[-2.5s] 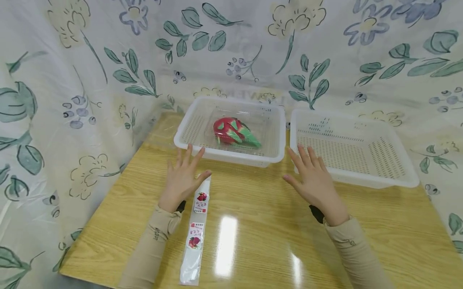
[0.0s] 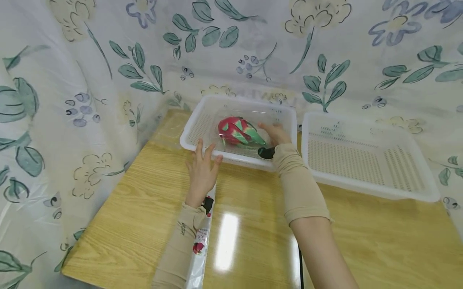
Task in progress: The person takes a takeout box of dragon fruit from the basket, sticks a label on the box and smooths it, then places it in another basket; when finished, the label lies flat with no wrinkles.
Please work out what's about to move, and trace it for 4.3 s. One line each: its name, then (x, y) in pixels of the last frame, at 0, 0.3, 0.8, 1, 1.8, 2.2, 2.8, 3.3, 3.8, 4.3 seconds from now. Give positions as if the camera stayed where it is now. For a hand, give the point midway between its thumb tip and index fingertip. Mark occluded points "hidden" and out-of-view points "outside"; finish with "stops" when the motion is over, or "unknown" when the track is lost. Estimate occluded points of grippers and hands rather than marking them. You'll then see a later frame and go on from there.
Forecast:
clear takeout box with dragon fruit: (244, 132) (244, 130) (244, 130) (246, 128) (264, 137) (277, 156) (288, 194) (282, 210) (279, 217) (277, 220)
left hand: (213, 149) (213, 148) (214, 147) (214, 144) (219, 138) (228, 139) (244, 180) (242, 196) (243, 199) (243, 203)
right hand: (263, 122) (262, 119) (264, 120) (266, 119) (299, 126) (318, 144) (330, 184) (316, 201) (312, 210) (301, 217)

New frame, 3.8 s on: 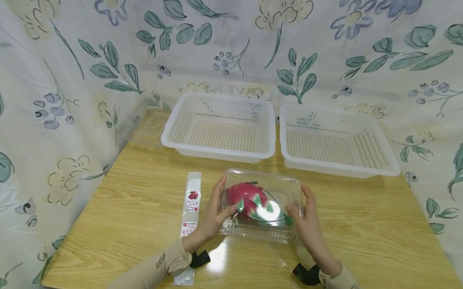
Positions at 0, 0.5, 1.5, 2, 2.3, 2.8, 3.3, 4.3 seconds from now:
white label backing strip: (189, 226) (189, 226) (189, 226) (182, 225) (183, 223) (181, 217) (187, 215) (211, 215)
dragon fruit label sticker: (192, 201) (192, 201) (192, 201) (186, 201) (187, 199) (185, 194) (188, 194) (211, 206)
left hand: (226, 190) (226, 194) (178, 198) (179, 204) (180, 209) (179, 204) (185, 193) (209, 201)
right hand: (290, 194) (281, 202) (278, 203) (279, 203) (279, 203) (279, 202) (256, 193) (215, 192)

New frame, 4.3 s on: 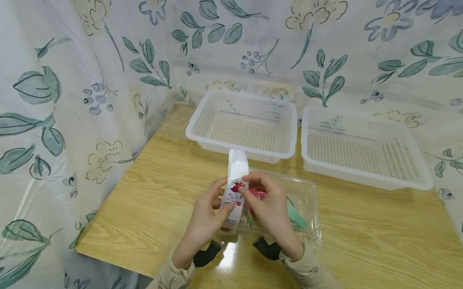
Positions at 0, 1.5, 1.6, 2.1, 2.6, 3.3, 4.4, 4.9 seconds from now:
white label backing strip: (232, 205) (206, 198) (204, 201) (209, 207) (208, 212) (211, 206) stops
dragon fruit label sticker: (235, 193) (228, 240) (234, 243) (257, 227) (281, 212) (286, 198) (280, 194) (279, 197)
left hand: (230, 194) (190, 170) (189, 168) (195, 165) (195, 171) (222, 164) (282, 221) (279, 225)
right hand: (236, 185) (229, 232) (236, 234) (259, 220) (282, 206) (286, 191) (277, 192) (274, 196)

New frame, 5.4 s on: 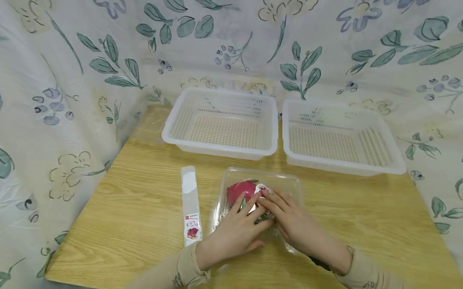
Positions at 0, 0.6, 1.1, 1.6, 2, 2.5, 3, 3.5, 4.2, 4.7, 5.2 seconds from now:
clear takeout box with dragon fruit: (259, 206) (259, 206) (259, 206) (259, 206) (262, 203) (261, 204) (269, 200) (289, 184) (323, 158) (333, 151) (347, 134)
dragon fruit label sticker: (261, 195) (263, 200) (263, 198) (263, 198) (263, 198) (263, 199) (270, 195) (290, 179) (324, 150) (334, 141) (353, 121)
left hand: (266, 233) (255, 225) (252, 225) (247, 210) (231, 203) (229, 201) (235, 196) (253, 179) (283, 148) (294, 140) (284, 140)
right hand: (261, 208) (263, 202) (255, 196) (273, 193) (291, 198) (294, 201) (305, 199) (328, 183) (361, 157) (371, 149) (387, 136)

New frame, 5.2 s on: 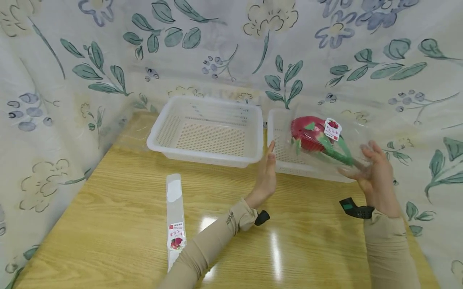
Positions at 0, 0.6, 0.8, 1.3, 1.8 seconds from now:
clear takeout box with dragon fruit: (327, 141) (320, 138) (316, 137) (313, 140) hidden
dragon fruit label sticker: (332, 129) (324, 124) (318, 123) (313, 128) hidden
left hand: (268, 146) (277, 153) stops
right hand: (362, 143) (350, 137) (344, 133) (339, 134) unknown

